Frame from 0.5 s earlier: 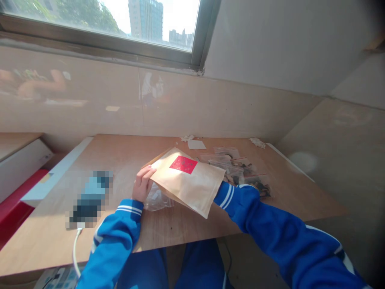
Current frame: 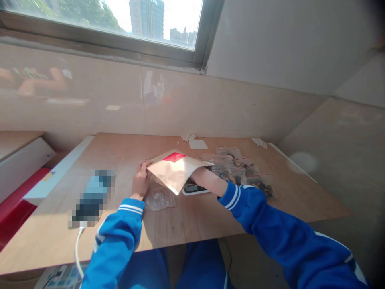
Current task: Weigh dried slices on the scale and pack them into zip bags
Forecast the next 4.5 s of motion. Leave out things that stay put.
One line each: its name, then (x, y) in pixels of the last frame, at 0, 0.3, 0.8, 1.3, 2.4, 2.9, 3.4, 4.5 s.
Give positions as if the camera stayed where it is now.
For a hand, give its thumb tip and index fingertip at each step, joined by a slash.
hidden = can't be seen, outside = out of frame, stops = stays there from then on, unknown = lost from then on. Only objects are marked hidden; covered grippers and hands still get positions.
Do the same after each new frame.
brown paper pouch with red label: (176, 170) (162, 150) (151, 144) (169, 157) (179, 170) (163, 156) (150, 145) (150, 144)
clear zip bag: (160, 197) (160, 197) (160, 197) (160, 197) (160, 197) (160, 197) (160, 197) (190, 182)
small dark dried slice: hidden (195, 146) (191, 160) hidden hidden hidden hidden hidden
left hand: (150, 171)/(153, 163) (144, 167)/(144, 166) (143, 165)/(138, 168) (146, 169)/(145, 163) (146, 174)/(148, 166) (145, 167)/(145, 163) (144, 167)/(139, 170) (178, 187)/(182, 175)
right hand: (179, 170)/(169, 172) (196, 152)/(192, 146) (193, 162)/(192, 158) (204, 150)/(196, 150) unknown

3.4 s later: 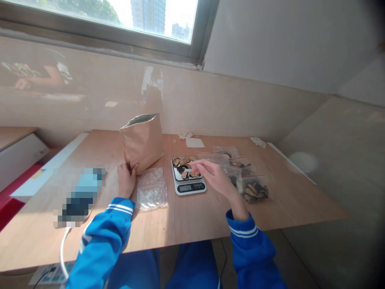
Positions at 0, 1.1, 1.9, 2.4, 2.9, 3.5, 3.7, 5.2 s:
clear zip bag: (152, 189) (171, 185) (160, 169) (163, 176) (163, 176) (161, 178) (162, 175) (160, 183)
bunch of dried slices: (185, 168) (185, 168) (185, 168) (184, 164) (183, 163) (162, 166) hidden (160, 188)
left hand: (137, 165)/(132, 168) (169, 187)/(173, 174) (151, 169)/(150, 158) (156, 171)/(158, 166) (155, 173)/(157, 167) (155, 172)/(157, 166) (151, 170)/(155, 165) (149, 170)/(154, 166)
right hand: (197, 165)/(190, 165) (173, 183)/(169, 186) (185, 172)/(190, 162) (189, 170)/(189, 168) (183, 163)/(183, 163) (158, 168)/(159, 158) (176, 154)/(171, 150) (159, 155)/(160, 154)

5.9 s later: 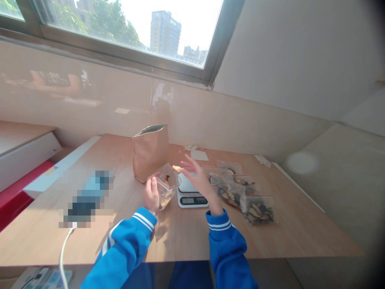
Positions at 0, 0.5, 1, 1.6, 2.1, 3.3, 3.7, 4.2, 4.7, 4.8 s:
clear zip bag: (166, 186) (169, 182) (183, 193) (182, 203) (183, 207) (187, 210) (185, 210) (185, 210) (182, 212) (182, 212)
bunch of dried slices: (165, 196) (169, 184) (185, 197) (184, 207) (183, 212) (187, 214) (185, 215) stops
left hand: (153, 178)/(158, 176) (157, 182)/(161, 175) (164, 182)/(164, 180) (167, 187)/(167, 187) (169, 190)/(168, 189) (171, 197)/(169, 195) (171, 196)/(170, 197) (172, 197)/(169, 197) (174, 200)/(171, 200) (174, 200)/(171, 200)
right hand: (185, 168)/(186, 156) (172, 194)/(174, 181) (201, 187)/(191, 184) (198, 201)/(196, 202) (202, 200)/(199, 199) (209, 202)/(204, 200) (205, 202)/(202, 201) (205, 204)/(202, 201) (199, 203)/(196, 201) (199, 203)/(197, 202)

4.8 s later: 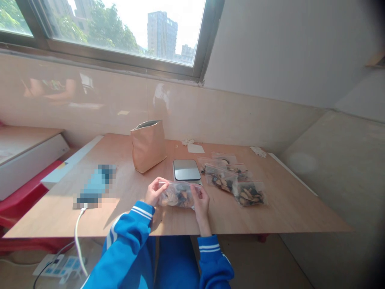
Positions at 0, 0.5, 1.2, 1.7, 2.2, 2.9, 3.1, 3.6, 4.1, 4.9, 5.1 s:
clear zip bag: (177, 194) (177, 193) (176, 195) (175, 194) (175, 194) (174, 196) (174, 196) (172, 196) (171, 196) (183, 195) (219, 186)
bunch of dried slices: (178, 197) (178, 196) (177, 197) (176, 197) (176, 197) (175, 198) (175, 198) (172, 199) (172, 198) (184, 200) (220, 194)
left hand: (169, 184)/(167, 185) (168, 185)/(169, 184) (170, 187)/(169, 186) (171, 188)/(169, 189) (171, 186)/(170, 188) (172, 189)/(171, 189) (172, 189)/(171, 190) (172, 189)/(172, 190) (170, 186)/(170, 188) (157, 177)/(171, 184) (159, 178)/(168, 184)
right hand: (192, 186)/(191, 186) (190, 187)/(189, 186) (187, 188)/(187, 188) (182, 188)/(182, 191) (182, 189)/(182, 188) (178, 191)/(178, 190) (177, 190)/(178, 191) (175, 189)/(175, 188) (174, 187)/(173, 188) (208, 182)/(198, 184) (238, 175)/(236, 175)

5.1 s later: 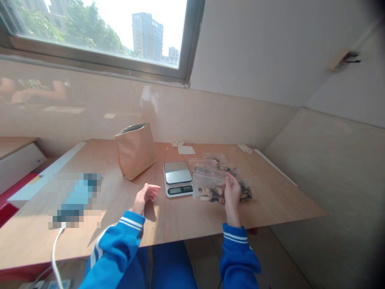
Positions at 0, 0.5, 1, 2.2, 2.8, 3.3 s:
brown paper pouch with red label: (137, 151) (137, 151) (137, 149) (148, 149) stops
clear zip bag: (210, 185) (214, 189) (210, 186) (193, 179) (147, 190) (153, 198)
bunch of dried slices: (211, 193) (214, 193) (209, 189) (195, 185) (173, 195) (152, 205)
left hand: (148, 183)/(159, 189) (139, 183)/(141, 182) (136, 170)/(127, 163) (161, 191)/(164, 192) (149, 192)/(156, 198) (145, 197)/(143, 211)
right hand: (226, 174)/(225, 173) (213, 183)/(215, 177) (213, 180)/(215, 175) (196, 182)/(194, 180) (152, 197)/(148, 198) (168, 189)/(169, 193)

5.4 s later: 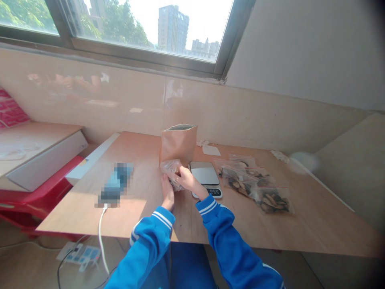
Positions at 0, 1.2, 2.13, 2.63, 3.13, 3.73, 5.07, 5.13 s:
left hand: (166, 173)/(172, 174) (167, 171)/(174, 170) (166, 173)/(173, 172) (162, 173)/(168, 169) (163, 174)/(167, 175) (157, 176)/(163, 174) (167, 173)/(172, 175) (166, 173)/(172, 174)
right hand: (172, 172)/(173, 172) (179, 126)/(180, 125) (184, 128)/(178, 121) (170, 175)/(172, 176) (167, 178)/(163, 174) (173, 170)/(171, 170) (175, 183)/(172, 184) (175, 183)/(173, 183)

